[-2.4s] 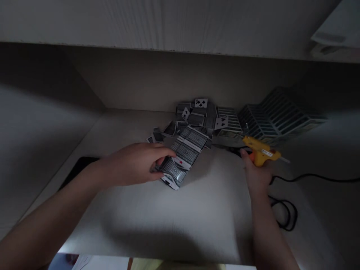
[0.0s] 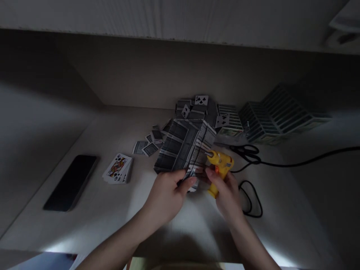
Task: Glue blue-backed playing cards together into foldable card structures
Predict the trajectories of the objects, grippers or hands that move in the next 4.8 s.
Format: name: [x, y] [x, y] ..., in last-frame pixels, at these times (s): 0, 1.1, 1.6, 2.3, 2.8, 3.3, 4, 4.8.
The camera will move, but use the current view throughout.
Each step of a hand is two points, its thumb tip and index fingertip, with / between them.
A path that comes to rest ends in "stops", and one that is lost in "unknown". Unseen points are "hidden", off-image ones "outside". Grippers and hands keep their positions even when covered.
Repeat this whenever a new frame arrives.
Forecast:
blue-backed playing card structure: [186, 149] [185, 138] [178, 139] [184, 148] [185, 169] stops
yellow hot glue gun: [220, 165] [217, 157] [249, 152] [240, 146] [247, 155] stops
left hand: [193, 178]/[192, 188] [181, 164]/[173, 151] [174, 162]/[171, 154] [170, 161]/[175, 146] [169, 166]/[174, 153] [176, 188]/[176, 156] [175, 183]/[176, 165] [176, 180]/[174, 161]
right hand: [208, 171]/[209, 167] [203, 159]/[206, 154] [239, 151]/[242, 155] [233, 149]/[240, 148] [184, 176]/[178, 152] [184, 180]/[178, 154] [182, 179]/[178, 153] [182, 178]/[178, 154]

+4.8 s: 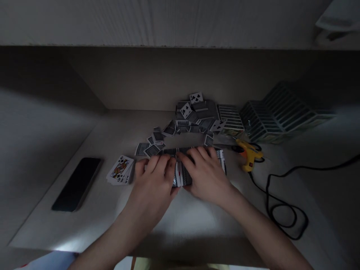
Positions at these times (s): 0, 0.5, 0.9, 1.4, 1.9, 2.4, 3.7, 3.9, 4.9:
blue-backed playing card structure: [183, 169] [180, 166] [179, 166] [182, 165] [182, 164] [180, 154] [182, 151] stops
left hand: [177, 181]/[174, 162] [166, 166]/[169, 166] [166, 166]/[169, 166] [169, 178]/[172, 163] [174, 177]/[174, 159] [178, 169]/[169, 155] [186, 183]/[178, 169] [185, 183]/[176, 168] [184, 174]/[186, 163]
right hand: [182, 178]/[178, 155] [183, 172]/[174, 156] [183, 172]/[173, 156] [186, 172]/[177, 152] [186, 172]/[178, 151] [187, 167]/[180, 153] [192, 177]/[188, 162] [191, 176]/[187, 162] [195, 174]/[192, 162]

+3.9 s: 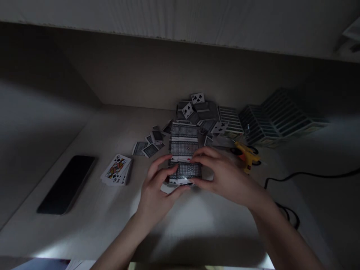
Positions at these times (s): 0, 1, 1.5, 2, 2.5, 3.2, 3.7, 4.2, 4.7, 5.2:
blue-backed playing card structure: [184, 152] [185, 150] [186, 151] [186, 152] [186, 149] [190, 152] [190, 152] [191, 152] [193, 155] [194, 157]
yellow hot glue gun: [247, 156] [247, 156] [246, 154] [259, 152] [230, 144] [216, 146] [216, 145] [218, 147] stops
left hand: [187, 185]/[179, 170] [186, 176]/[188, 165] [186, 177]/[188, 167] [182, 176]/[188, 170] [174, 182]/[185, 178] [186, 183]/[191, 178] [189, 185]/[193, 177] [179, 179]/[190, 173] [180, 174]/[190, 167] [184, 173]/[196, 166]
right hand: [194, 178]/[189, 164] [198, 177]/[195, 165] [236, 154]/[257, 156] [248, 159]/[279, 150] [225, 157]/[248, 130] [221, 157]/[226, 129] [224, 156]/[226, 129] [227, 158]/[227, 130] [230, 158]/[226, 132] [233, 155]/[222, 129]

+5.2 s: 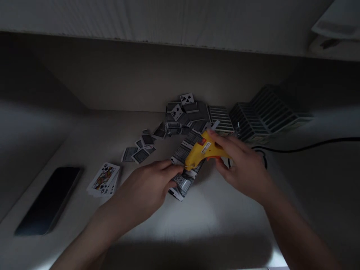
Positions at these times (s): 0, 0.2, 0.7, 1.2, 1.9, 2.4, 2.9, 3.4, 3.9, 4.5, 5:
blue-backed playing card structure: [183, 162] [183, 162] [183, 161] [187, 160] [189, 161] [180, 162] [163, 157] [161, 158] stops
yellow hot glue gun: [206, 151] [207, 151] [206, 149] [215, 148] [218, 149] [234, 142] [233, 159] [227, 180] [227, 190] [223, 192] [215, 192]
left hand: [173, 180]/[185, 172] [174, 179]/[186, 172] [174, 179]/[182, 174] [173, 179]/[184, 174] [174, 179]/[184, 175] [175, 190]/[177, 187] [175, 182]/[170, 180] [174, 181]/[170, 178] [175, 182]/[172, 180] [175, 180]/[172, 184] [173, 183]/[172, 183]
right hand: [221, 158]/[208, 132] [224, 157]/[209, 132] [221, 156]/[209, 132] [229, 153]/[216, 130] [231, 155]/[223, 131] [231, 156]/[246, 123] [225, 169]/[242, 138] [231, 184]/[227, 168] [234, 189]/[229, 188] [228, 190]/[222, 189] [222, 191]/[210, 191]

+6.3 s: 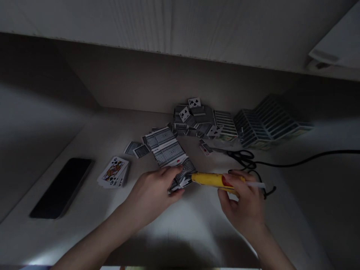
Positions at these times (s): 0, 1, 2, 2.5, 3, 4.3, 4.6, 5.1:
blue-backed playing card structure: [169, 154] [174, 154] [175, 154] [175, 150] [176, 150] [175, 147] stops
yellow hot glue gun: [219, 181] [217, 187] [234, 182] [240, 177] [237, 176] [233, 181] [223, 185] [219, 185]
left hand: [178, 189]/[181, 172] [178, 186]/[183, 169] [183, 189]/[184, 168] [183, 171]/[178, 175] stops
right hand: [225, 183]/[220, 179] [223, 189]/[218, 183] [237, 186]/[238, 177] [231, 182]/[245, 170] [231, 181]/[243, 166] [228, 187]/[241, 169] [227, 193]/[224, 177] [228, 194]/[219, 181]

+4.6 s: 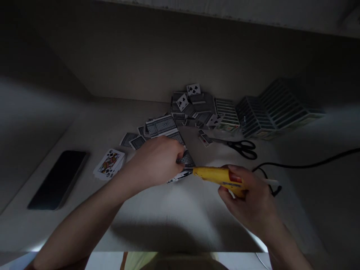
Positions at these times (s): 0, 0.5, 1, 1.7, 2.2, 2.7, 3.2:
yellow hot glue gun: [222, 177] [218, 177] [220, 181] [215, 183] [220, 182] [228, 179] [239, 175]
right hand: [225, 185]/[223, 169] [227, 186]/[217, 173] [230, 192]/[220, 179] [224, 193]/[213, 180] [229, 191]/[219, 179] [240, 188]/[232, 175] [241, 184]/[242, 167]

